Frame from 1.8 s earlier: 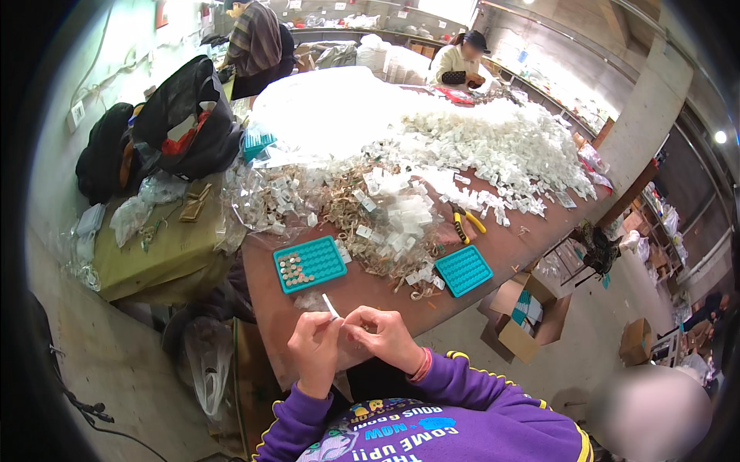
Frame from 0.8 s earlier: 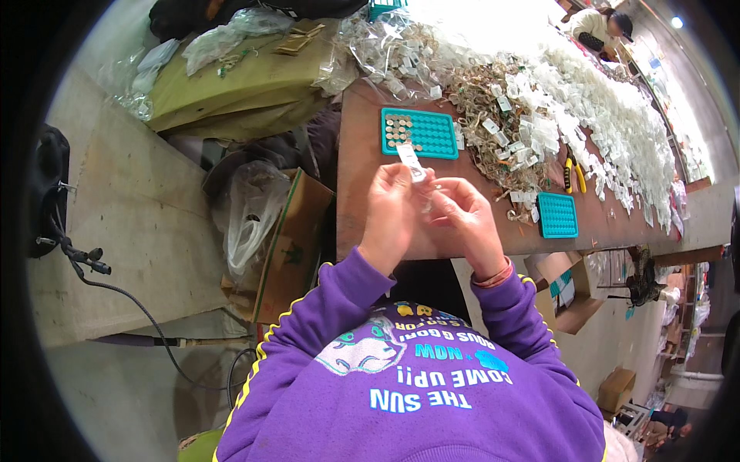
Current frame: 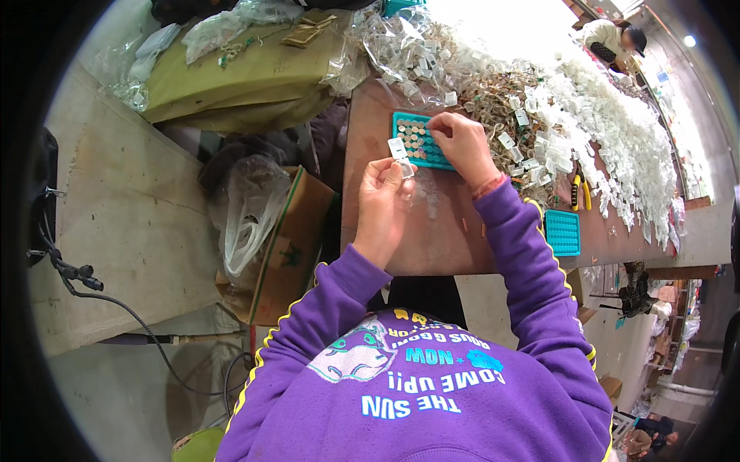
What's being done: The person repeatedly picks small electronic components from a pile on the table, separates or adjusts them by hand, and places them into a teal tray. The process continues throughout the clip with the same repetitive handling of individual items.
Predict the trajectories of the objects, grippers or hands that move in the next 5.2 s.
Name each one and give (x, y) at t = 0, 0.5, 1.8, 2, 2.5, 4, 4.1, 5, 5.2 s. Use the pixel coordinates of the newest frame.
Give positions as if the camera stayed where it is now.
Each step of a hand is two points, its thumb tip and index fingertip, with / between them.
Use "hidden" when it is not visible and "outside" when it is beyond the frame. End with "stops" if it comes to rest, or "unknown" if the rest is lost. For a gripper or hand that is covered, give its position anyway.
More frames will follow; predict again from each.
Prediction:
white battery case with LED wire: (401, 157) (407, 157) (409, 157) (409, 156) (418, 159) (449, 213) (451, 213) (445, 232) (422, 202)
left hand: (394, 164)/(394, 159) (397, 163)/(402, 159) (395, 162)/(404, 160) (396, 161)/(403, 160) (406, 165)/(408, 164) (433, 195)/(452, 191) (437, 206)/(453, 198) (433, 223)/(445, 214) (405, 202)/(412, 191)
right hand: (434, 130)/(432, 124) (433, 140)/(431, 133) (434, 142)/(429, 129) (425, 131)/(426, 129) (424, 168)/(426, 164) (451, 221)/(454, 199) (453, 222)/(457, 200) (448, 239)/(452, 221) (486, 205)/(473, 183)

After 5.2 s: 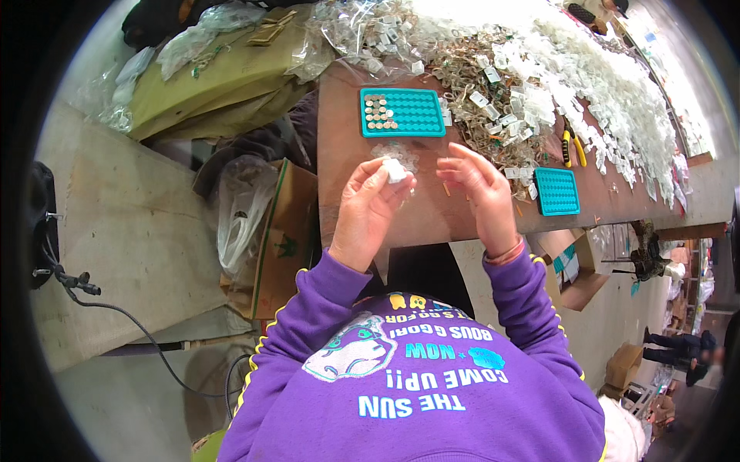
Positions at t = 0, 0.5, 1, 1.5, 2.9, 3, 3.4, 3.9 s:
white battery case with LED wire: (395, 171) (389, 170) (387, 169) (383, 170) (400, 174) (402, 174) (403, 177) (409, 180)
left hand: (378, 173)/(384, 161) (371, 171)/(377, 157) (366, 171)/(372, 154) (363, 171)/(371, 155) (381, 170)/(397, 157) (382, 170)/(399, 157) (387, 170)/(403, 158) (397, 174)/(410, 163)
right hand: (463, 166)/(449, 147) (518, 148)/(444, 140) (475, 151)/(448, 149) (423, 168)/(419, 160) (425, 165)/(419, 157) (426, 168)/(418, 157) (419, 177)/(406, 158) (415, 182)/(410, 162)

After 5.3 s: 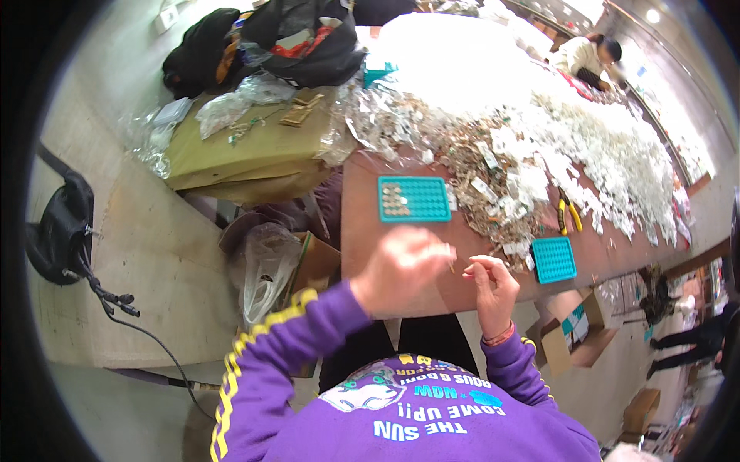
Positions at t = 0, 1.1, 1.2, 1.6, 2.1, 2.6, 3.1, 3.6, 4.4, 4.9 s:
white plastic battery case: hidden (421, 164) (396, 193) (393, 257) (400, 257) (398, 256) (408, 250) (417, 245) (424, 253) (429, 257)
coiled LED wire with green circuit board: hidden hidden hidden hidden hidden (481, 238) (497, 213) (459, 270) (453, 295) (453, 305)
left hand: (440, 261)/(447, 255) (426, 172)/(424, 163) (409, 201)/(410, 190) (404, 254)/(408, 249) (414, 261)/(416, 255) (411, 260)/(415, 253) (414, 258)/(420, 242) (415, 254)/(422, 248) (421, 263)/(420, 256) (425, 271)/(424, 263)
right hand: (471, 266)/(471, 258) (501, 180)/(500, 174) (500, 175)/(502, 163) (515, 167)/(518, 159) (476, 234)/(477, 225) (497, 226)/(492, 228) (499, 219)/(499, 209) (458, 255)/(453, 250) (447, 262)/(442, 261) (442, 271)/(437, 270)

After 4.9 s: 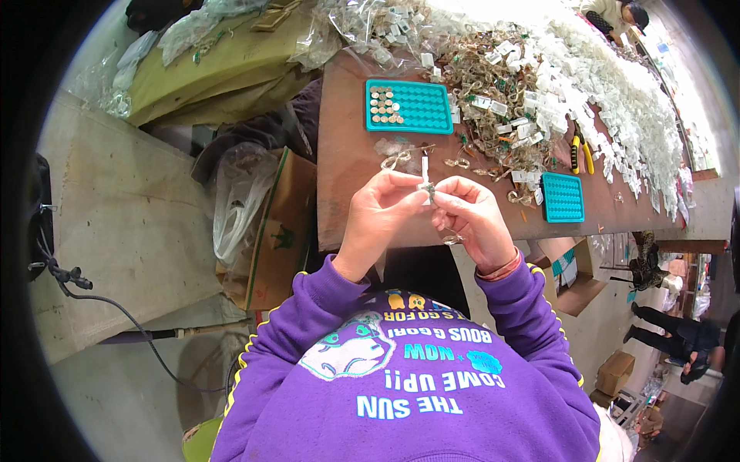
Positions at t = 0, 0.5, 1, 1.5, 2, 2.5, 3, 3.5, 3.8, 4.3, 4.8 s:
white plastic battery case: (425, 177) (425, 184) (443, 197) (414, 176) (413, 176) (406, 174) (375, 125) (372, 124) (369, 125) (373, 119) (385, 119)
coiled LED wire with green circuit board: (451, 237) (439, 245) (435, 266) (437, 252) (440, 237) (442, 222) (403, 178) (392, 172) stops
left hand: (420, 193)/(418, 184) (423, 203)/(416, 190) (435, 215)/(428, 207) (418, 196)/(409, 187) (415, 197)/(407, 188) (403, 177)/(398, 177) (358, 130)/(369, 128) (356, 130)/(366, 129) (356, 132)/(365, 128) (359, 129)/(368, 122) (374, 131)/(381, 125)
right hand: (441, 194)/(434, 193) (436, 205)/(432, 203) (432, 214)/(438, 212) (424, 210)/(423, 207) (422, 212)/(423, 206) (417, 214)/(422, 208) (429, 142)/(428, 128) (399, 110)/(405, 106) (405, 90)/(403, 85) (399, 90)/(397, 84) (397, 132)/(395, 125)

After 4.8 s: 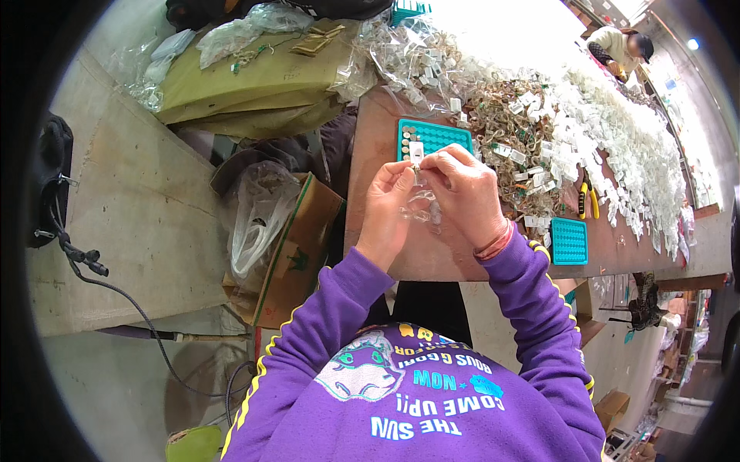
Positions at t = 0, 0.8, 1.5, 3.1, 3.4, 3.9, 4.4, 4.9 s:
white plastic battery case: (416, 159) (417, 161) (407, 158) (432, 212) (444, 218) (444, 243) (412, 202) (415, 206)
coiled LED wire with green circuit board: (417, 213) (422, 222) (419, 210) (428, 257) (441, 264) (435, 283) (416, 238) (413, 240)
left hand: (405, 169)/(411, 164) (400, 167)/(407, 163) (393, 163)/(399, 159) (422, 202)/(440, 193) (436, 223)/(448, 209) (428, 231)/(441, 225) (398, 201)/(405, 189) (404, 204)/(408, 188)
right hand: (427, 173)/(426, 166) (423, 191)/(409, 171) (419, 125)/(420, 122) (438, 229)/(439, 203) (443, 232)/(447, 208) (444, 249)/(447, 230) (443, 233)/(445, 226) (453, 227)/(455, 224)

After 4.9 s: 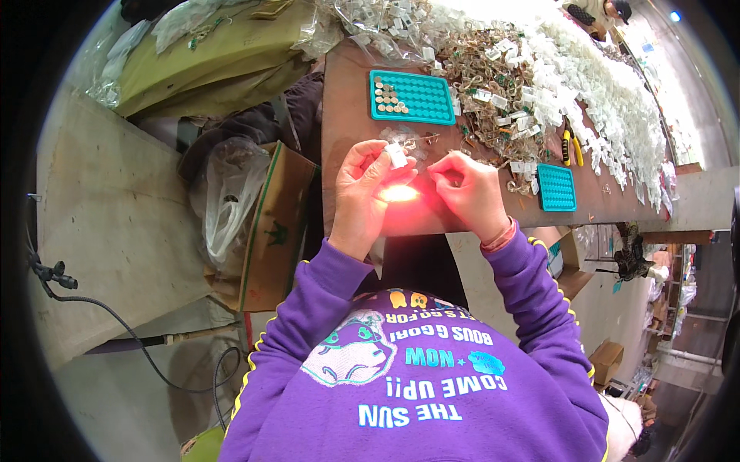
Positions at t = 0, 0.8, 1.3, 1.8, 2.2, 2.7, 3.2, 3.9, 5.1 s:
white plastic battery case: (395, 156) (411, 165) (415, 167) (423, 175) (416, 168) (414, 167) (441, 170) hidden hidden
left hand: (383, 155)/(386, 139) (396, 158)/(408, 148) (400, 159)/(413, 151) (414, 168)/(422, 160) (404, 158)/(414, 152) (403, 161)/(413, 157) (443, 161)/(444, 147) (421, 67)/(441, 67) (473, 100)/(467, 92)
right hand: (437, 178)/(439, 174) (440, 166)/(434, 158) (434, 167)/(423, 145) (435, 175)/(422, 160) (432, 166)/(434, 161) (429, 168)/(432, 165) (468, 177)/(474, 165) (489, 213)/(488, 208) (477, 219)/(477, 214)

